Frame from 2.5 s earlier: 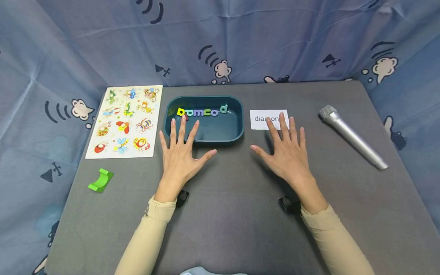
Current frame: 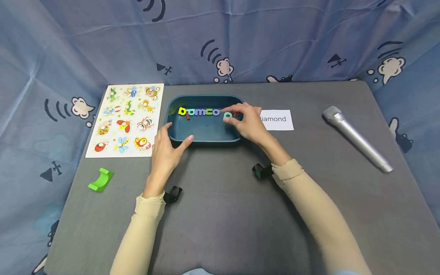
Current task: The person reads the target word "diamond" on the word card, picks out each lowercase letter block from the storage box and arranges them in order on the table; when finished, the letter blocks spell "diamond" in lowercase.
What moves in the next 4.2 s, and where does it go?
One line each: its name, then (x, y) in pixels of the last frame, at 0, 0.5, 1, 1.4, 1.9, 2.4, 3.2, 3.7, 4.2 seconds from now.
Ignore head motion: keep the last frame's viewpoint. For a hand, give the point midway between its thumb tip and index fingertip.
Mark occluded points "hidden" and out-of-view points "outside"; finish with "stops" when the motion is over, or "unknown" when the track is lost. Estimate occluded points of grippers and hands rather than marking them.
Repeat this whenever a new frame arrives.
teal letter d: (228, 116) (253, 130) (263, 138) (262, 141) stops
right hand: (231, 116) (258, 127) (272, 137) (268, 139) (267, 137) (245, 116) (196, 120) (200, 122) (199, 124)

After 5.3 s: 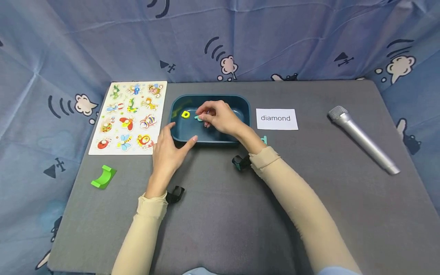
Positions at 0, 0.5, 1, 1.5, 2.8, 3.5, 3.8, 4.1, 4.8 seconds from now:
red letter i: (200, 116) (233, 119) (267, 120) (271, 139) stops
right hand: (206, 116) (240, 119) (272, 123) (278, 138) (278, 138) (278, 138) (278, 139) (278, 138) (236, 112)

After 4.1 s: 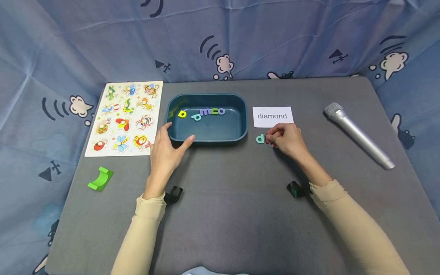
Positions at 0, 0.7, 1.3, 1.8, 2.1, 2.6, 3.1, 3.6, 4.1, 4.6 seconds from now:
yellow letter a: (182, 114) (182, 114) (182, 114) (189, 122) (193, 124) (194, 126) (206, 117) (254, 113) (273, 126) (275, 137)
right hand: (274, 136) (232, 110) (192, 119) (193, 121) (196, 124) (197, 128) (212, 118) (259, 114) (280, 127) (281, 139)

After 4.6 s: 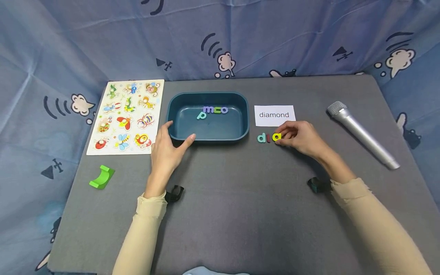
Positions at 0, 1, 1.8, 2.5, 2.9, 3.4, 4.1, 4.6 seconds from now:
purple letter m: (208, 110) (208, 110) (208, 110) (208, 111) (210, 116) (215, 113) (279, 124) (288, 137)
right hand: (283, 139) (273, 121) (214, 107) (210, 115) (216, 116) (223, 114) (285, 125) (294, 136)

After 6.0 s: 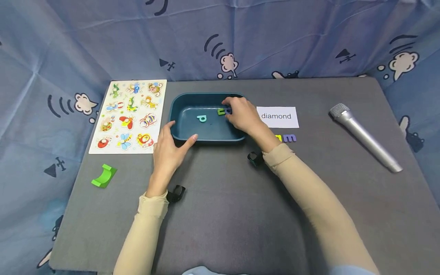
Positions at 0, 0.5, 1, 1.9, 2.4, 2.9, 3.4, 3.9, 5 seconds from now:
purple letter o: (229, 111) (228, 113) (233, 105) (304, 134) (302, 137) stops
right hand: (231, 109) (233, 112) (238, 109) (308, 134) (306, 137) (304, 136) (258, 111) (225, 114) (225, 117)

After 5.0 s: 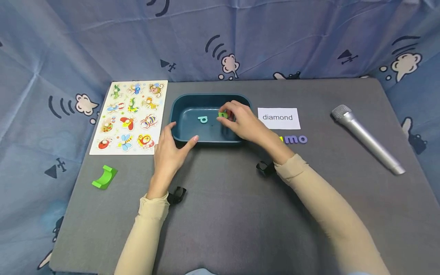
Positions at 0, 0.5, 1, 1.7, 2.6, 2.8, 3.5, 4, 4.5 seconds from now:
green letter n: (223, 115) (268, 127) (314, 137) stops
teal letter d: (203, 119) (203, 119) (203, 119) (203, 119) (203, 119) (203, 119) (203, 119) (205, 120) (214, 120)
right hand: (226, 118) (272, 129) (316, 138) (316, 140) (254, 119) (230, 118) (209, 117) (211, 122) (218, 125)

